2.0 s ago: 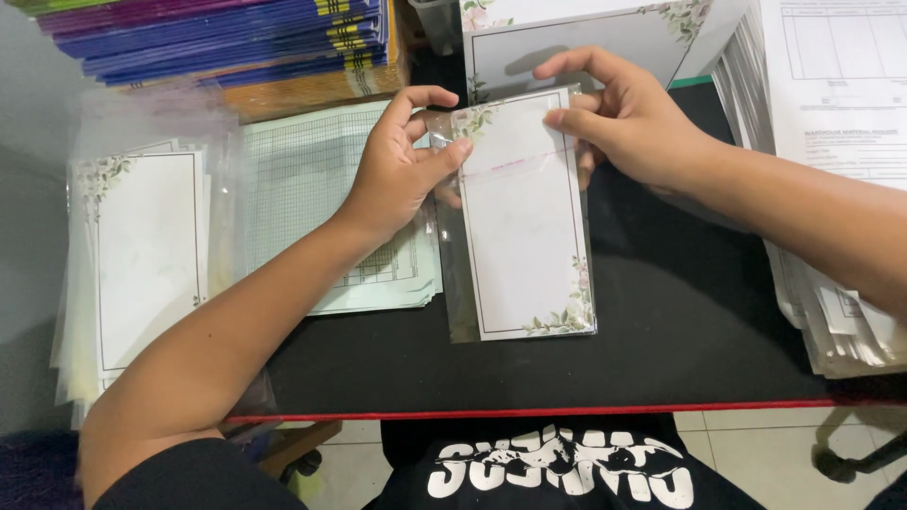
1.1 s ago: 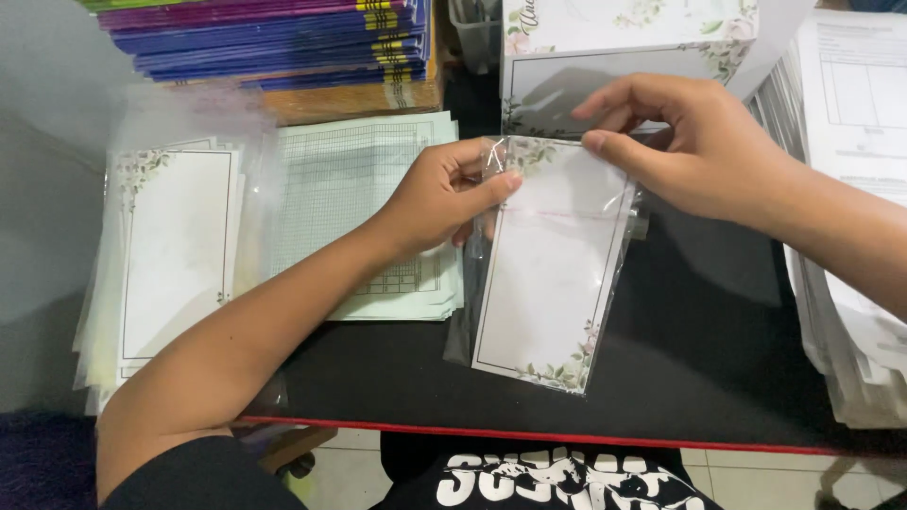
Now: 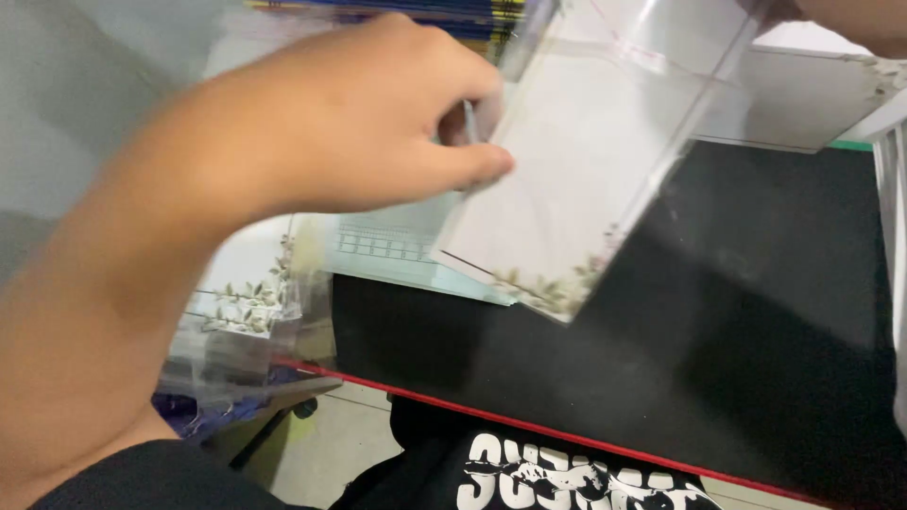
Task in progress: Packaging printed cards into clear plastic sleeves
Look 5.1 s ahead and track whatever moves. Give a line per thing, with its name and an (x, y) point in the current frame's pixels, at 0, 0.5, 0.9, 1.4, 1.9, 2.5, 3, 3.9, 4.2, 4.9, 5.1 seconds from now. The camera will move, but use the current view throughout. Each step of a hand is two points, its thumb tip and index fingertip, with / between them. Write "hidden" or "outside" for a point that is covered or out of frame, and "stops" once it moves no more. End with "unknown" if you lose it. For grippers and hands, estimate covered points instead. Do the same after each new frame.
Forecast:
floral card in clear plastic sleeve: (602, 142) (278, 174) (278, 176) (260, 167) (252, 169) (262, 158) (297, 150) (305, 152) stops
left hand: (505, 170)/(439, 170) (224, 200)/(186, 111) (355, 293)/(298, 191) (304, 258)/(265, 184) (304, 254)/(267, 180) (292, 243)/(275, 171) (331, 188)/(256, 90) (647, 337)/(632, 317) (671, 333)/(681, 315) (690, 279)/(736, 239) (702, 138)/(799, 54)

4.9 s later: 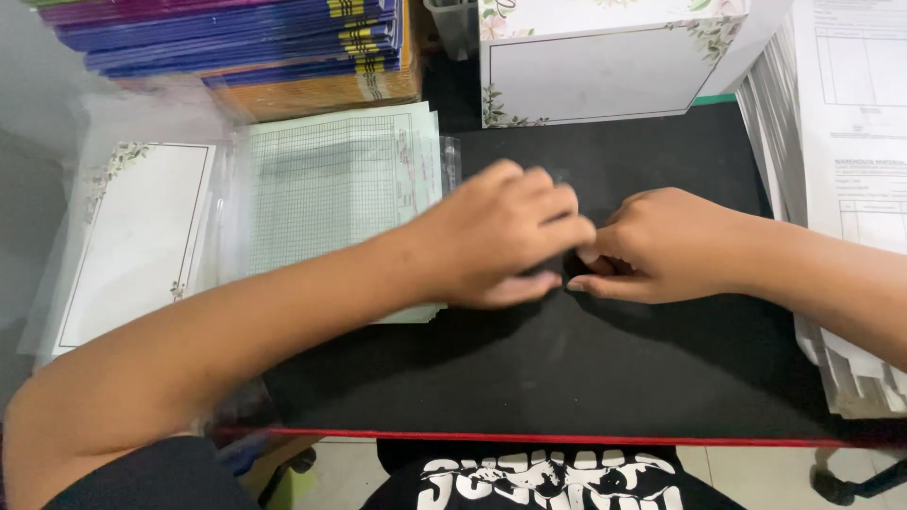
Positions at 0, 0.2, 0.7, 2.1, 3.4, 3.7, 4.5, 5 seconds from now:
folded white floral card: (607, 45) (607, 45) (614, 42) (582, 259) (565, 280) (583, 215) (575, 186) (571, 276)
left hand: (550, 277)/(573, 234) (532, 144)/(575, 58) (516, 57)/outside (504, 221)/(475, 254) (503, 260)/(493, 281) (488, 189)/(442, 233) (451, 140)/(398, 192) (499, 245)/(486, 269)
right hand: (579, 286)/(622, 272) (579, 290)/(617, 275) (580, 290)/(616, 275) (594, 225)/(600, 235) (613, 179)/(648, 210) (643, 105)/(687, 149) (655, 88)/(703, 142) (618, 166)/(665, 201)

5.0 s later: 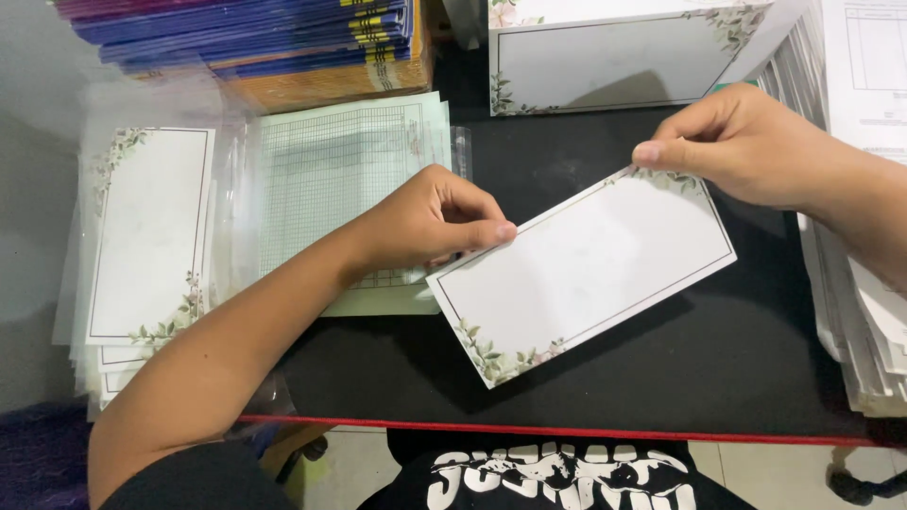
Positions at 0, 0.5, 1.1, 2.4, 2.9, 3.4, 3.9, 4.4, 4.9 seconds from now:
folded white floral card: (584, 269) (587, 252) (584, 180) (588, 253) (537, 210) (562, 232) (593, 265) (613, 246) (555, 183)
left hand: (513, 235)/(500, 259) (511, 228)/(489, 254) (469, 134)/(481, 161) (501, 177)/(503, 207) (452, 114)/(429, 164) (482, 147)/(480, 186) (508, 189)/(530, 193) (477, 150)/(502, 158) (462, 130)/(471, 145)
right hand: (635, 155)/(684, 191) (651, 116)/(737, 142) (669, 87)/(658, 130) (638, 212)/(699, 232) (649, 190)/(648, 225) (647, 204)/(627, 223) (624, 224)/(617, 253) (641, 197)/(638, 226) (653, 123)/(634, 147)

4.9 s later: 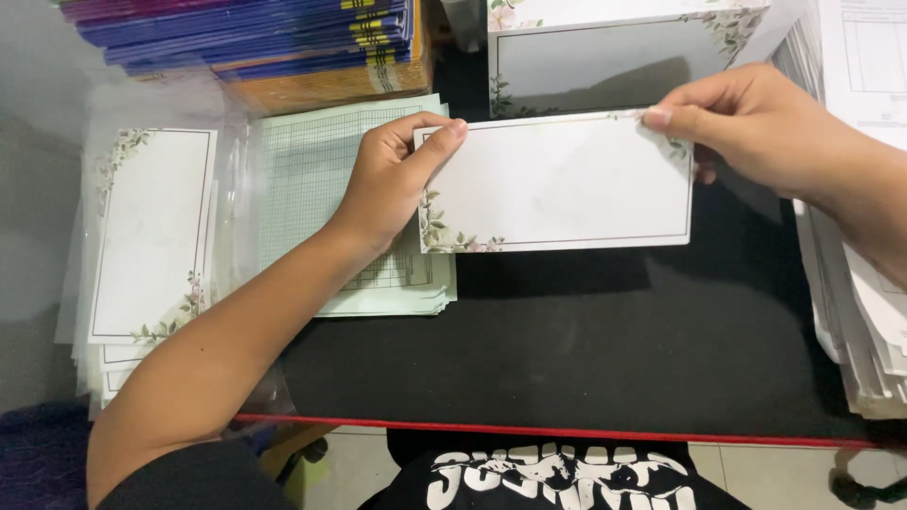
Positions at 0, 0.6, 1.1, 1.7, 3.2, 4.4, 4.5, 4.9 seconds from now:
folded white floral card: (556, 183) (557, 286) (621, 190) (586, 179) (561, 193) (564, 121) (558, 117) (563, 109)
left hand: (463, 130)/(471, 145) (527, 240)/(536, 251) (505, 197)/(521, 199) (460, 126)/(421, 186) (454, 124)/(459, 109) (476, 153)/(480, 175) (477, 154)/(483, 174) (481, 158)/(491, 190)
right hand: (653, 123)/(635, 147) (627, 195)/(601, 214) (692, 64)/(691, 115) (673, 95)/(663, 137) (640, 164)/(622, 179) (617, 241)/(626, 61) (617, 240)/(629, 51) (609, 235)/(623, 56)

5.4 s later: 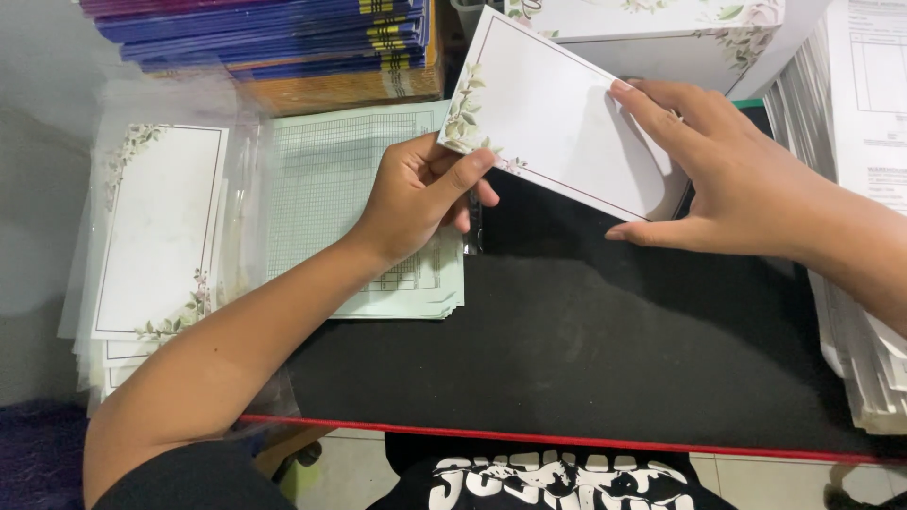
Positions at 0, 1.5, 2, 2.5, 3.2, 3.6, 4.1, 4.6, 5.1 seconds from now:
folded white floral card: (570, 122) (579, 108) (572, 117) (571, 116) (573, 109) (577, 103) stops
left hand: (484, 155)/(488, 167) (465, 135)/(477, 151) (476, 142)/(440, 185) (473, 139)/(442, 181) (467, 140)/(480, 153) (462, 130)/(459, 166) (464, 129)/(458, 167) (463, 129)/(460, 163) (476, 145)/(473, 162)
right hand: (626, 241)/(620, 86) (630, 224)/(632, 75) (628, 227)/(617, 92) (628, 227)/(625, 85) (629, 222)/(625, 90) (629, 219)/(631, 82) (629, 217)/(632, 81) stops

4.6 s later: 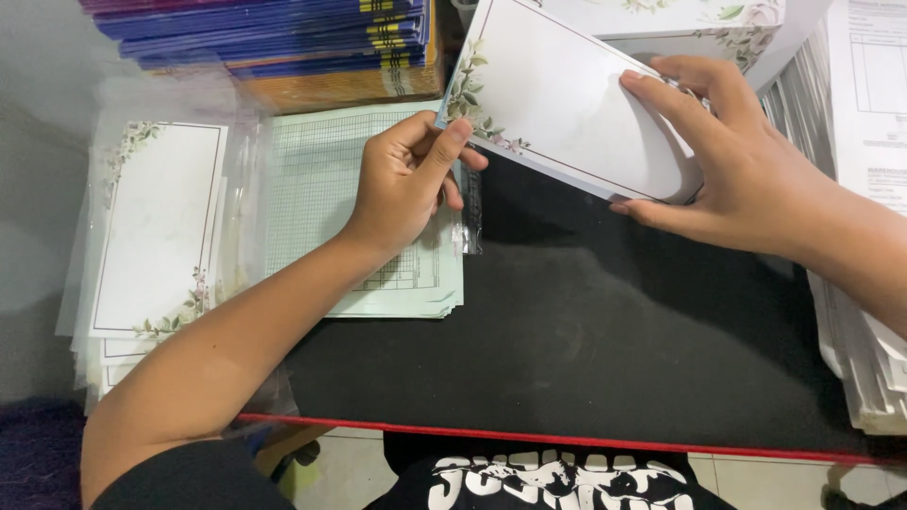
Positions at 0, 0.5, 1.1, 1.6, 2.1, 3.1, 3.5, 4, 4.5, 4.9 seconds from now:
folded white floral card: (575, 99) (581, 98) (574, 133) (557, 120) (576, 93) (530, 239) (556, 254) (589, 223) (593, 224) (623, 163)
left hand: (464, 126)/(460, 161) (477, 142)/(473, 160) (463, 127)/(475, 156) (470, 134)/(471, 154) (558, 289)/(511, 289) (430, 220)/(429, 227) (435, 241)/(444, 238) (476, 192)/(502, 187) (426, 209)/(451, 184) (376, 242)/(385, 182)
right hand: (631, 213)/(634, 78) (632, 209)/(638, 74) (637, 198)/(615, 100) (648, 155)/(629, 143) (680, 104)/(672, 133) (641, 173)/(611, 183) (642, 171)/(608, 184) (622, 287)/(600, 127) (625, 280)/(586, 154) (632, 229)/(611, 125)

